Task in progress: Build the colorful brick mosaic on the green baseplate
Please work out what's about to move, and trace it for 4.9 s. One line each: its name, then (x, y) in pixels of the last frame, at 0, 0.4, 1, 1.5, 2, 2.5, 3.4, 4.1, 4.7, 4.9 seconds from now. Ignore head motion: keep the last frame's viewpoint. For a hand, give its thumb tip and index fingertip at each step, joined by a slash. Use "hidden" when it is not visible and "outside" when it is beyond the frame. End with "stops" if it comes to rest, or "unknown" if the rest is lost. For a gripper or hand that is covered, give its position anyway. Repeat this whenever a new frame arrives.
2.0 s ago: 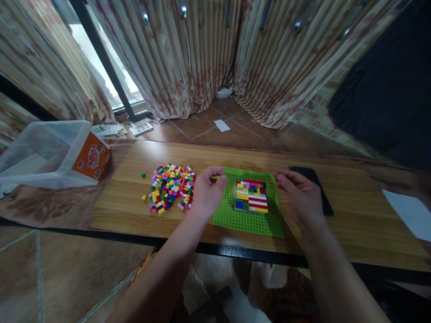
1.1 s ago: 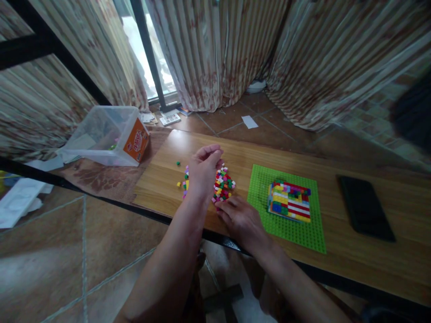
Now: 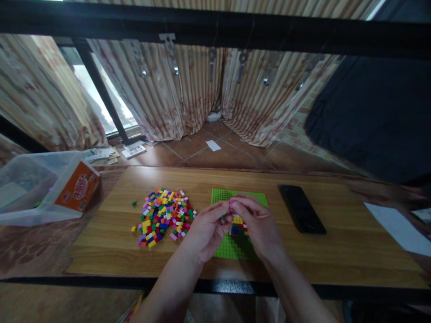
small magenta brick: (232, 205) (239, 207) (248, 209) (255, 211) (253, 212) (255, 212) hidden hidden hidden hidden
left hand: (232, 205)/(233, 205) (240, 208)/(239, 214) (233, 207)/(233, 210) (236, 208)/(235, 211) (234, 208)/(235, 211) (233, 208)/(235, 212) (233, 207)/(234, 212) (236, 208)/(237, 213) (246, 211)/(246, 216) (249, 212)/(248, 218)
right hand: (234, 204)/(231, 202) (238, 204)/(236, 206) (266, 201)/(264, 199) (258, 212)/(254, 213) (256, 211)/(252, 213) (258, 211)/(254, 215) (262, 204)/(259, 205) (252, 205)/(250, 204) (246, 213)/(237, 209) (246, 213)/(238, 212)

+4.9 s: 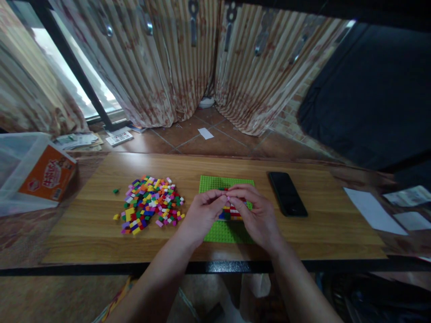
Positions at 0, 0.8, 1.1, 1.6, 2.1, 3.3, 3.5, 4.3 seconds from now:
small green brick: hidden hidden hidden hidden (210, 205) (245, 194) stops
small pink brick: (226, 197) (242, 196) (242, 197) (242, 196) hidden hidden hidden hidden
left hand: (233, 196)/(233, 203) (224, 194)/(226, 196) (223, 194)/(226, 198) (223, 194)/(225, 198) (207, 181)/(219, 188) (221, 186)/(227, 190) (217, 184)/(222, 188) (221, 189)/(220, 192)
right hand: (231, 198)/(224, 198) (244, 197)/(241, 198) (241, 195)/(244, 191) (241, 196)/(241, 189) (246, 192)/(246, 186) (246, 196)/(243, 191) (256, 192)/(253, 189) (247, 199)/(248, 194)

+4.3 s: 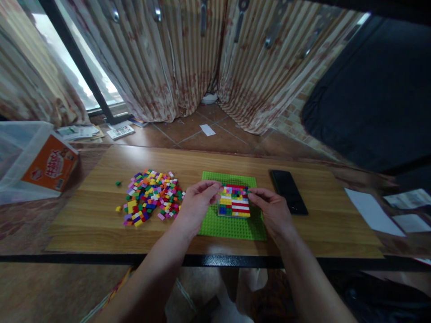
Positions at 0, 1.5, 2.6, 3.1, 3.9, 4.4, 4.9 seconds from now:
left hand: (224, 185)/(223, 187) (229, 190)/(227, 189) (230, 188)/(223, 185) (230, 188)/(222, 185) (232, 188)/(224, 184) (228, 187)/(220, 185) (213, 182)/(207, 179)
right hand: (248, 195)/(249, 191) (267, 185)/(266, 182) (275, 188)/(296, 187) (282, 188)/(296, 187) (316, 184)/(317, 186) (337, 183)/(326, 181) (214, 235)/(206, 233)

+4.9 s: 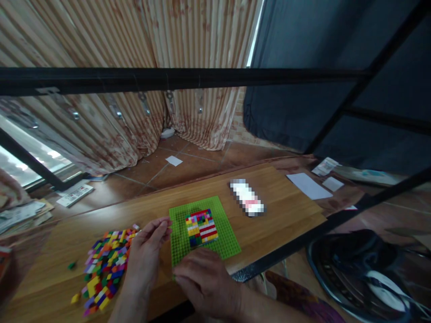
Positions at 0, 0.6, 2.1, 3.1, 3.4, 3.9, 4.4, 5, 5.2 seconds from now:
left hand: (170, 224)/(167, 222) (49, 258)/(52, 254) (182, 231)/(185, 229) (180, 228)/(180, 230) (181, 230)/(183, 232) stops
right hand: (177, 279)/(172, 280) (148, 290)/(141, 293) (184, 229)/(183, 228) (192, 229)/(189, 229) (189, 228)/(189, 227) (190, 229)/(189, 228) (191, 233)/(186, 229) stops

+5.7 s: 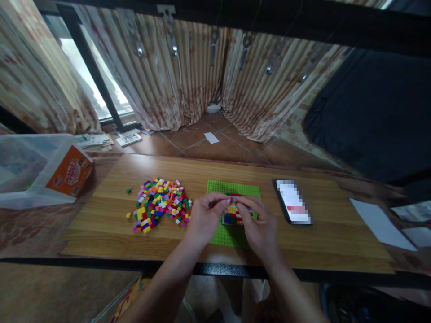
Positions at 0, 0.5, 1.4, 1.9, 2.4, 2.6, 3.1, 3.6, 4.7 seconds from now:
left hand: (230, 202)/(231, 202) (227, 202)/(229, 200) (223, 204)/(225, 198) (222, 205)/(227, 200) (211, 194)/(211, 187) (186, 181)/(184, 176) (165, 179)/(162, 176) (118, 179)/(114, 175) (83, 183)/(78, 179)
right hand: (241, 205)/(235, 201) (242, 203)/(237, 202) (232, 205)/(229, 203) (233, 206)/(228, 202) (241, 205)/(237, 199) (220, 219)/(213, 214) (182, 230)/(182, 214) (181, 214)/(179, 208) (153, 208)/(152, 210)

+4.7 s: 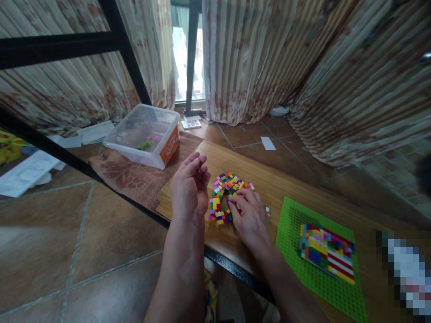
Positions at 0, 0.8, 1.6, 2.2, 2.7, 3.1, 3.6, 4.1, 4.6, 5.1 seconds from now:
small dark brick: hidden hidden (307, 224) (371, 250) (330, 232) (322, 231) hidden hidden hidden hidden
left hand: (200, 161)/(197, 155) (194, 159)/(191, 155) (205, 161)/(208, 158) (222, 168)/(222, 170) (311, 226)/(309, 221) (317, 229)/(312, 223) (323, 230)/(317, 220) (325, 230)/(317, 220) (323, 231)/(318, 222) (312, 223)/(311, 216)
right hand: (231, 202)/(227, 202) (226, 196)/(225, 195) (307, 229)/(303, 220) (378, 252)/(366, 244) (337, 240)/(328, 235) (324, 235)/(324, 230) (338, 240)/(336, 227) (336, 236)/(330, 225) (334, 236)/(327, 225) (334, 237)/(326, 226)

